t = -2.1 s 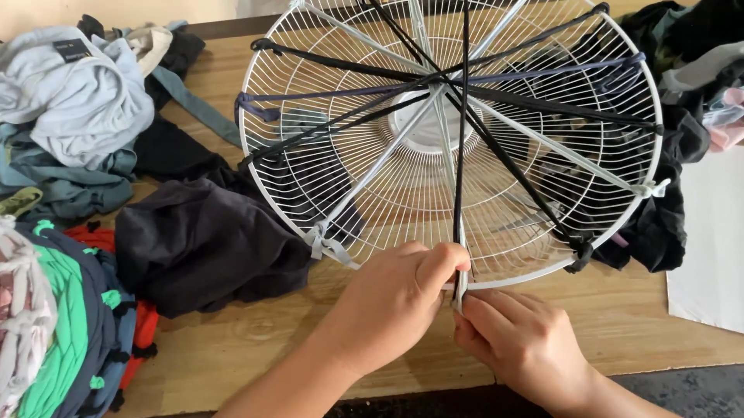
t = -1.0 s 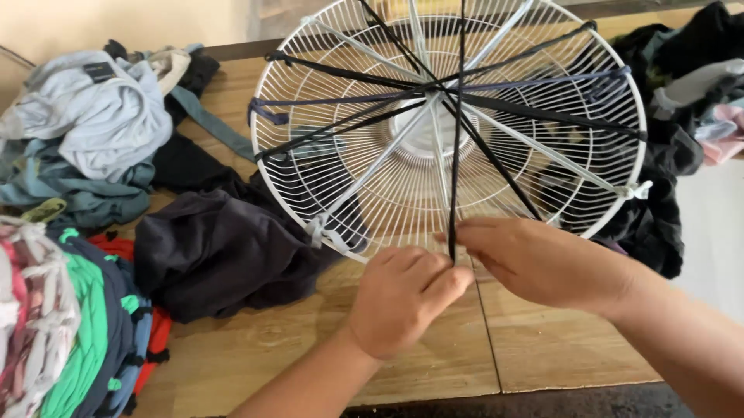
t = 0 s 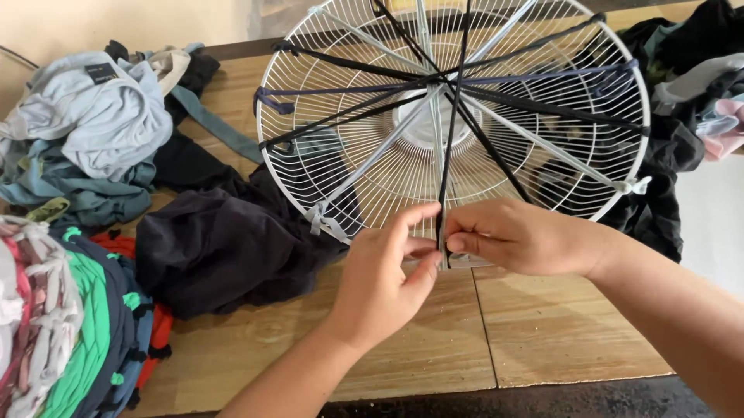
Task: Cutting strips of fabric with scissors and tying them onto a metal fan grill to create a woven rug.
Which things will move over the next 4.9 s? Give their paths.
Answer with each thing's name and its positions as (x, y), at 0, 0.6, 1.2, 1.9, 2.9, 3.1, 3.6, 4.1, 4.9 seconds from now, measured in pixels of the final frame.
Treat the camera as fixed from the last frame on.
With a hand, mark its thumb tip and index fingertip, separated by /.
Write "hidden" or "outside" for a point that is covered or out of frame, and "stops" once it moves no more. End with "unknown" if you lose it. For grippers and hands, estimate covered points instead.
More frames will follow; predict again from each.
white wire fan grill: (451, 118) (460, 121) (457, 121) (459, 118) (474, 113) (480, 112) (505, 113) (499, 113) (511, 109)
black fabric strip: (451, 130) (445, 135) (455, 133) (470, 120) (468, 113) (469, 112) (484, 116) (485, 119) (491, 113)
left hand: (442, 258)/(442, 210) (440, 254)/(414, 230) (435, 265)/(422, 252) (431, 266)/(432, 265) (415, 245)/(410, 252) (416, 247)/(417, 228) (397, 237)/(397, 227) (415, 238)/(418, 222) (407, 237)/(412, 217)
right hand: (452, 249)/(454, 254) (467, 250)/(466, 243) (439, 253)/(432, 243) (408, 238)/(405, 234) (391, 228)/(390, 220) (391, 227)/(389, 217) (428, 217)/(431, 218) (425, 241)/(423, 242) (424, 238)/(422, 228)

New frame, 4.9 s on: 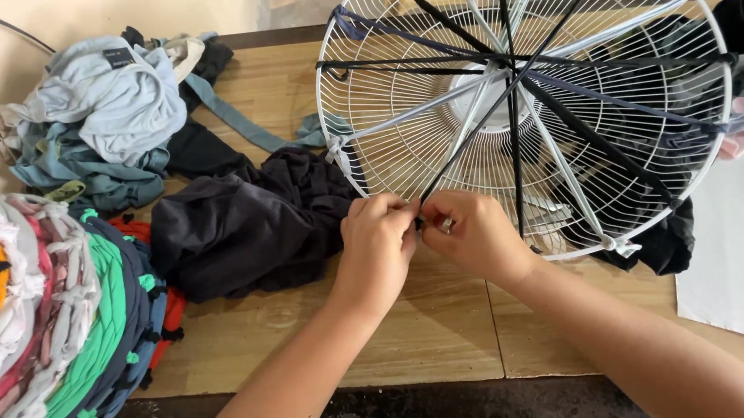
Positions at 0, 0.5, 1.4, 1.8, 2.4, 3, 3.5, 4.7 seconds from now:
white wire fan grill: (521, 99) (513, 98) (506, 103) stops
black fabric strip: (500, 102) (496, 101) (494, 105) (490, 106) stops
left hand: (411, 228)/(416, 208) (414, 223)/(394, 199) (437, 229)/(397, 218) (435, 229)/(399, 215) (437, 232)/(404, 218) (430, 227)/(394, 215) (433, 227)/(400, 216) (426, 233)/(410, 222)
right hand: (428, 230)/(426, 219) (430, 229)/(433, 217) (445, 237)/(452, 224) (456, 238)/(459, 225) (451, 228)/(454, 217) (440, 240)/(446, 221) (445, 227)/(452, 221) (445, 234)/(452, 225)

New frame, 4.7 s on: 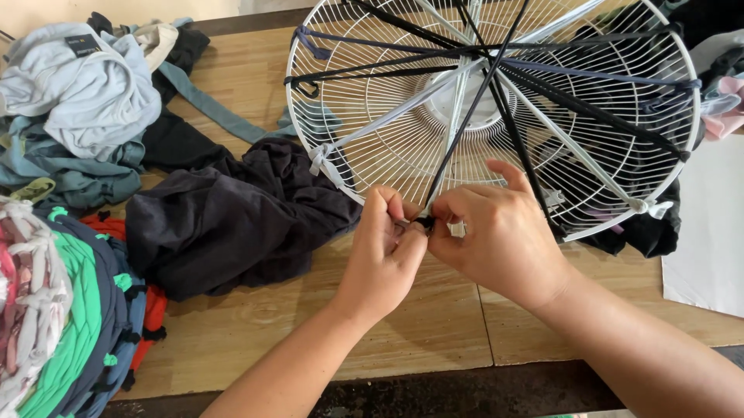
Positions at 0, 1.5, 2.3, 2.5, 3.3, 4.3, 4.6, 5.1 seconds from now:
left hand: (419, 228)/(403, 217) (422, 232)/(418, 217) (432, 223)/(423, 223) (440, 230)/(428, 230) (450, 235)/(439, 230) (447, 239)/(438, 235) (450, 242)/(441, 242) (441, 242)/(449, 234)
right hand: (439, 228)/(445, 219) (450, 217)/(441, 204) (456, 221)/(462, 221) (473, 227)/(473, 231) (460, 238)/(469, 233) (461, 250)/(467, 239) (465, 248)/(468, 222) (478, 228)/(480, 219)

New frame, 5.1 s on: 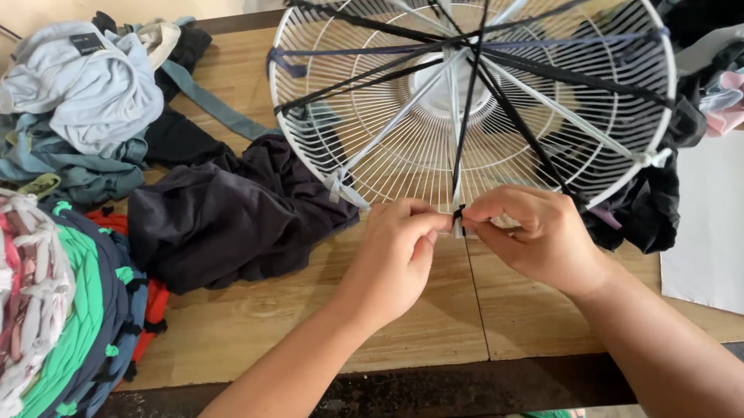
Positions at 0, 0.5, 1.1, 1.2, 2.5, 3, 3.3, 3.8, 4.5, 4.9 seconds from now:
white wire fan grill: (471, 84) (436, 90) (446, 81) (437, 79) (444, 84) (442, 79) (446, 81) (449, 79) (441, 83) (437, 83)
black fabric strip: (471, 91) (448, 92) (475, 82) stops
light gray fabric strip: (398, 118) (398, 118) (398, 118) (398, 118) (423, 135) (432, 132) (431, 137) (434, 133) (439, 148) (441, 149)
left hand: (435, 237)/(443, 228) (450, 203)/(449, 205) (465, 218)/(483, 178) (475, 282)/(486, 234) (433, 239)/(415, 231) (431, 233)/(415, 231) (436, 244)/(424, 239) (441, 241)/(414, 231) (444, 265)/(435, 264) (447, 268)/(443, 262)
right hand: (472, 222)/(475, 213) (471, 239)/(481, 238) (469, 280)/(482, 271) (478, 248)/(483, 245) (435, 219)/(428, 205) (444, 216)/(442, 216) (442, 218)/(440, 204) (445, 226)/(444, 226) (449, 212)/(453, 211) (438, 191)/(432, 197)

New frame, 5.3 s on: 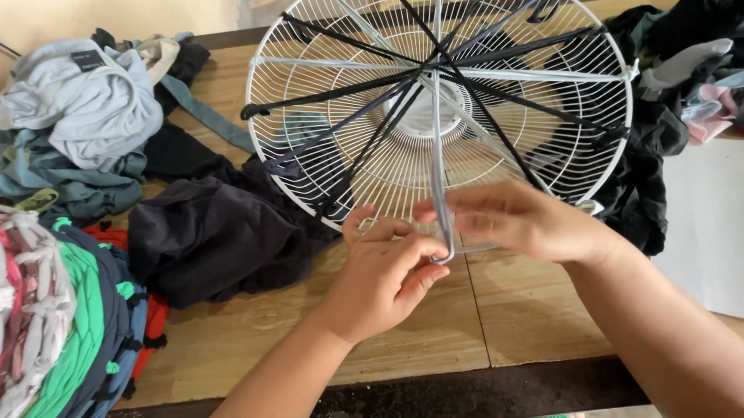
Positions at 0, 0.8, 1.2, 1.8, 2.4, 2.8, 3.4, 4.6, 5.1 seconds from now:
white wire fan grill: (439, 100) (443, 107) (443, 109) (440, 108) (434, 109) (441, 112) (438, 109) (441, 117) (436, 116)
light gray fabric strip: (438, 163) (446, 170) (444, 171) (443, 167) (438, 170) (437, 172) (435, 165) (431, 166) (434, 146)
left hand: (449, 272)/(442, 265) (429, 261)/(426, 245) (440, 260)/(450, 234) (443, 271)/(459, 247) (447, 269)/(454, 250) (432, 257)/(441, 225) (422, 259)/(433, 226) (436, 250)/(421, 254) (430, 260)/(422, 251)
right hand: (459, 226)/(429, 215) (450, 280)/(442, 288) (443, 280)/(435, 286) (445, 282)/(444, 282) (479, 232)/(479, 227) (443, 251)/(435, 246) (480, 179)/(475, 174) (455, 205)/(457, 209) (408, 206)/(404, 198)

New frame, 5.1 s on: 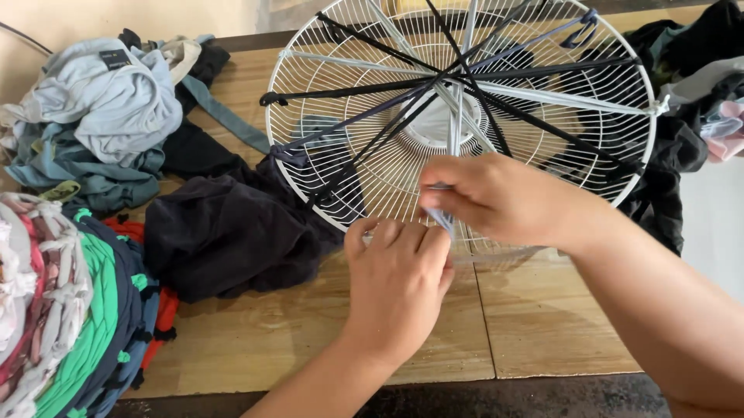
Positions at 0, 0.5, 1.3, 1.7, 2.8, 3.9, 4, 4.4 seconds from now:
light gray fabric strip: (455, 145) (473, 124) (463, 155) (464, 154) (469, 163) (465, 158) (456, 158) (472, 166)
left hand: (445, 258)/(438, 248) (428, 247)/(434, 221) (438, 245)/(429, 238) (441, 248)/(432, 239) (456, 252)/(428, 240) (463, 236)/(442, 215) (448, 218)/(426, 203) (405, 224)/(401, 213)
right hand: (426, 203)/(423, 196) (406, 205)/(425, 211) (455, 254)/(455, 236) (463, 248)/(462, 233) (473, 254)/(476, 245) (475, 293)/(476, 287) (476, 295)/(480, 291) (508, 255)/(496, 233)

